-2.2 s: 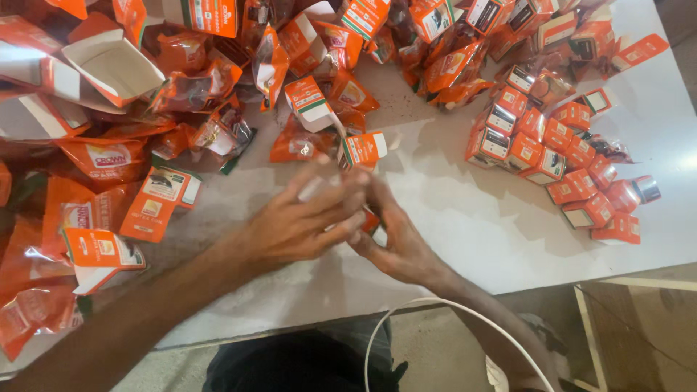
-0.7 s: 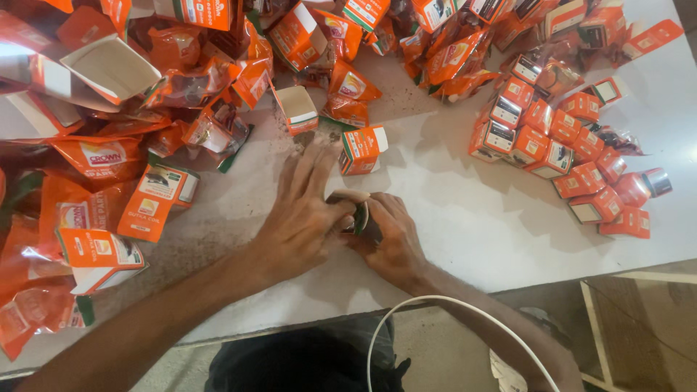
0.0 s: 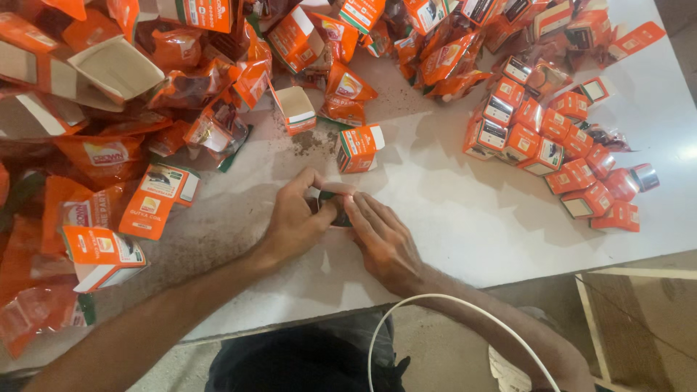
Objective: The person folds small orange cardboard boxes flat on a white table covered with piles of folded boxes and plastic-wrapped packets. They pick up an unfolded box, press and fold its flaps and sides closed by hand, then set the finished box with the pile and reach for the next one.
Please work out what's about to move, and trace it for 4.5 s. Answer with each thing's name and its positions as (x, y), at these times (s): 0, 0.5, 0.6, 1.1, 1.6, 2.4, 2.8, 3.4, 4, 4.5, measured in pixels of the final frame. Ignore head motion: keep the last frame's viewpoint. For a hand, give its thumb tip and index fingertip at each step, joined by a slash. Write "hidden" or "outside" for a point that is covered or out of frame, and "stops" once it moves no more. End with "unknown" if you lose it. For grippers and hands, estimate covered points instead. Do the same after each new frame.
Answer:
small orange cardboard box: (337, 209) (336, 211) (336, 207) (343, 212) (428, 183) (490, 174) stops
small orange cardboard box: (358, 149) (358, 149) (358, 149) (358, 149) (358, 149) (360, 205) (296, 235) (356, 214) (340, 214) (336, 213)
orange plastic-wrapped packet: (346, 96) (346, 96) (346, 96) (346, 96) (346, 96) (363, 101) (347, 134) (309, 120) (336, 233) (331, 220)
left hand: (342, 198)/(334, 192) (340, 203)/(333, 201) (338, 203)/(338, 191) (338, 230)/(343, 213) (360, 197)/(362, 161) (363, 133)/(357, 105) (341, 158)/(342, 128) (320, 153)/(298, 132) (318, 252)/(300, 247) (330, 219)/(328, 199)
right hand: (353, 232)/(351, 195) (346, 228)/(345, 200) (346, 228)/(348, 204) (347, 232)/(361, 209) (406, 214)/(422, 180) (359, 215)/(368, 197) (327, 250)/(335, 184) (341, 222)/(358, 190) (331, 236)/(360, 182) (331, 233)/(361, 182)

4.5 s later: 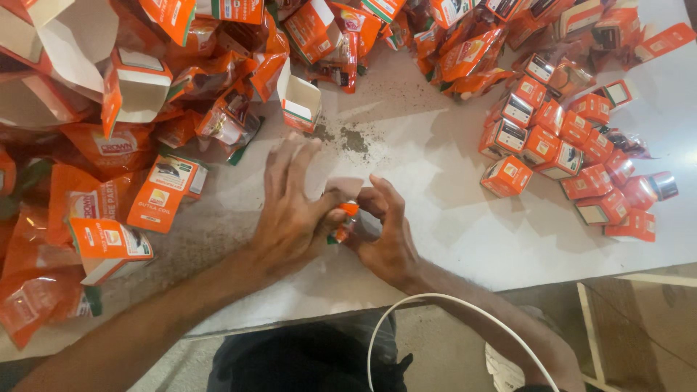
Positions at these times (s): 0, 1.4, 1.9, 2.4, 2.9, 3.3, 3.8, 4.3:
small orange cardboard box: (346, 212) (336, 216) (342, 217) (344, 215) (390, 143) stops
small orange cardboard box: (300, 102) (300, 102) (300, 102) (300, 102) (359, 151) (352, 203) (354, 209) (354, 202)
orange plastic-wrapped packet: (228, 125) (228, 125) (228, 125) (228, 125) (228, 125) (253, 125) (320, 176) (355, 207)
left hand: (340, 218)/(339, 198) (330, 202)/(331, 198) (335, 238)/(343, 214) (333, 254)/(338, 229) (341, 187)/(351, 171) (268, 154)/(250, 110) (319, 201)/(311, 177) (347, 226)/(349, 200)
right hand: (339, 231)/(374, 181) (341, 234)/(342, 199) (343, 234)/(368, 203) (345, 236)/(348, 218) (369, 203)/(400, 155) (351, 224)/(358, 181) (352, 233)/(362, 197) (356, 231)/(362, 194)

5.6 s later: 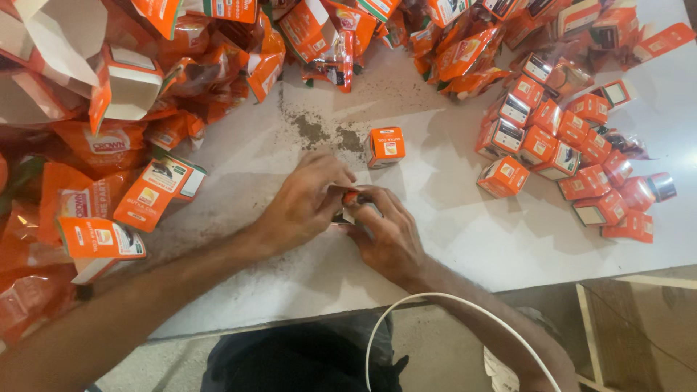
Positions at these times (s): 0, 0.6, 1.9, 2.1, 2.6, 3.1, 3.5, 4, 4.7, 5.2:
small orange cardboard box: (346, 207) (348, 208) (461, 104) stops
small orange cardboard box: hidden hidden hidden (366, 174) (358, 186) (360, 198) (358, 191) (347, 186) (347, 197) (351, 200)
orange plastic-wrapped packet: hidden hidden hidden hidden (294, 110) (351, 211) (356, 203) (346, 189) hidden hidden
left hand: (341, 197)/(346, 186) (341, 226)/(338, 213) (276, 102)/(302, 70) (317, 130)/(320, 100) (283, 157)/(290, 123) (333, 217)/(325, 215) (350, 216)/(356, 193) (351, 183)/(350, 167) (342, 196)/(351, 179) (341, 214)/(339, 204)
right hand: (345, 229)/(351, 204) (346, 227)/(372, 201) (362, 167)/(418, 105) (351, 188)/(372, 135) (352, 210)/(362, 171) (351, 219)/(355, 180) (353, 217)/(359, 182) (341, 217)/(364, 176) (343, 215)/(364, 188) (347, 216)/(369, 186)

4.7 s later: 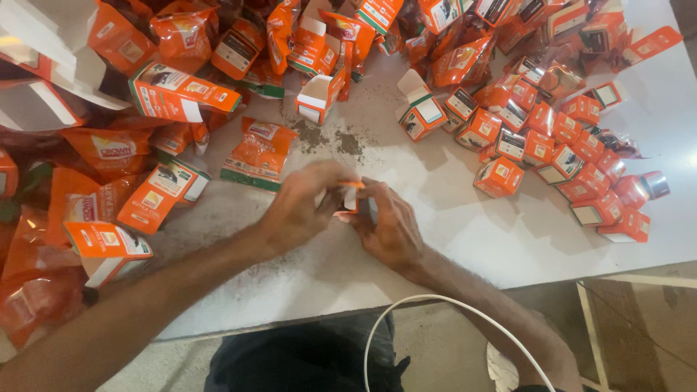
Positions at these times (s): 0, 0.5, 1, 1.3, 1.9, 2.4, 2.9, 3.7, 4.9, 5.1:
small orange cardboard box: (346, 199) (351, 202) (347, 203) (438, 163) (475, 156) stops
small orange cardboard box: (420, 113) (420, 113) (420, 113) (420, 113) (384, 141) (345, 202) (346, 190) (336, 197) (342, 199) (342, 200)
orange plastic-wrapped packet: (259, 154) (259, 154) (259, 154) (259, 154) (280, 147) (338, 228) (351, 203) (332, 197) hidden hidden
left hand: (342, 199)/(350, 182) (341, 216)/(339, 206) (342, 236)/(330, 220) (347, 201)/(352, 178) (280, 162)/(279, 120) (326, 230)/(319, 220) (338, 214)/(341, 191) (323, 196)/(336, 185) (331, 213)/(335, 201) (327, 219)/(331, 208)
right hand: (343, 218)/(363, 190) (346, 218)/(369, 188) (345, 225)/(358, 185) (427, 177)/(447, 143) (378, 174)/(400, 122) (338, 226)/(338, 189) (338, 228)/(345, 190) (346, 219)/(344, 188) (338, 222)/(357, 192) (337, 223)/(358, 190)

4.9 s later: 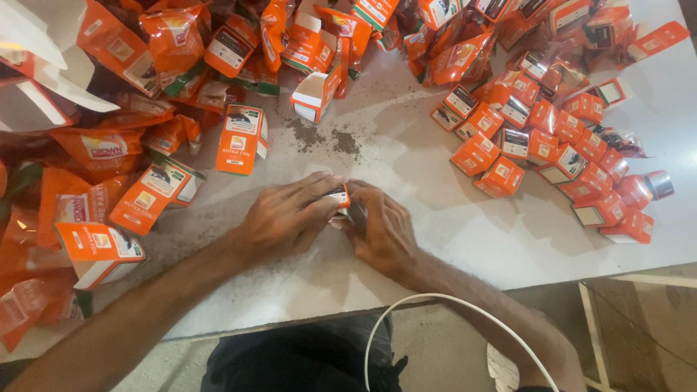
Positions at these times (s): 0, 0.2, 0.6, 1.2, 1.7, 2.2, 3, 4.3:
small orange cardboard box: (338, 200) (338, 201) (339, 207) (334, 199) (373, 161) (455, 131) stops
small orange cardboard box: (242, 138) (242, 138) (242, 138) (242, 138) (242, 138) (353, 186) (347, 201) (339, 199)
orange plastic-wrapped packet: hidden hidden hidden hidden hidden hidden (338, 223) (333, 202)
left hand: (328, 214)/(332, 201) (324, 220)/(328, 208) (313, 236)/(331, 209) (324, 222)/(329, 207) (292, 200)/(302, 170) (282, 127)/(287, 101) (324, 223)/(320, 217) (334, 194)/(337, 189)
right hand: (335, 222)/(355, 192) (334, 224)/(356, 191) (343, 226)/(348, 202) (344, 219)/(346, 213) (378, 188)/(385, 173) (343, 210)/(353, 169) (344, 224)/(349, 186) (344, 220)/(347, 194)

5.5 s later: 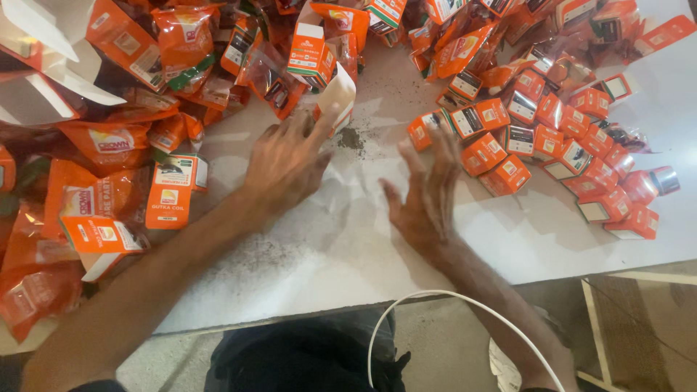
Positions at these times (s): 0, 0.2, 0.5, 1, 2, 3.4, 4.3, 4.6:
small orange cardboard box: (335, 102) (381, 162) (363, 176) (352, 189) (348, 187) (362, 172) (501, 65) (501, 65)
small orange cardboard box: (310, 58) (310, 58) (310, 58) (310, 58) (310, 58) (310, 58) (365, 172) (354, 183)
orange plastic-wrapped packet: (271, 81) (271, 81) (282, 81) (312, 168) (349, 196) hidden hidden hidden
orange plastic-wrapped packet: (346, 57) (346, 57) (346, 57) (346, 57) (346, 57) (346, 57) (351, 94) (320, 147)
left hand: (328, 162)/(337, 123) (347, 185)/(374, 156) (276, 113)/(293, 73) (293, 192)/(305, 165) (341, 177)/(339, 172) (340, 189)/(337, 167) (331, 111)/(338, 78) (318, 174)/(317, 151)
right hand: (380, 181)/(404, 141) (366, 189)/(403, 137) (356, 195)/(373, 154) (353, 215)/(355, 176) (353, 214)/(361, 174) (370, 185)/(389, 148) (355, 196)/(366, 157) (347, 212)/(358, 170)

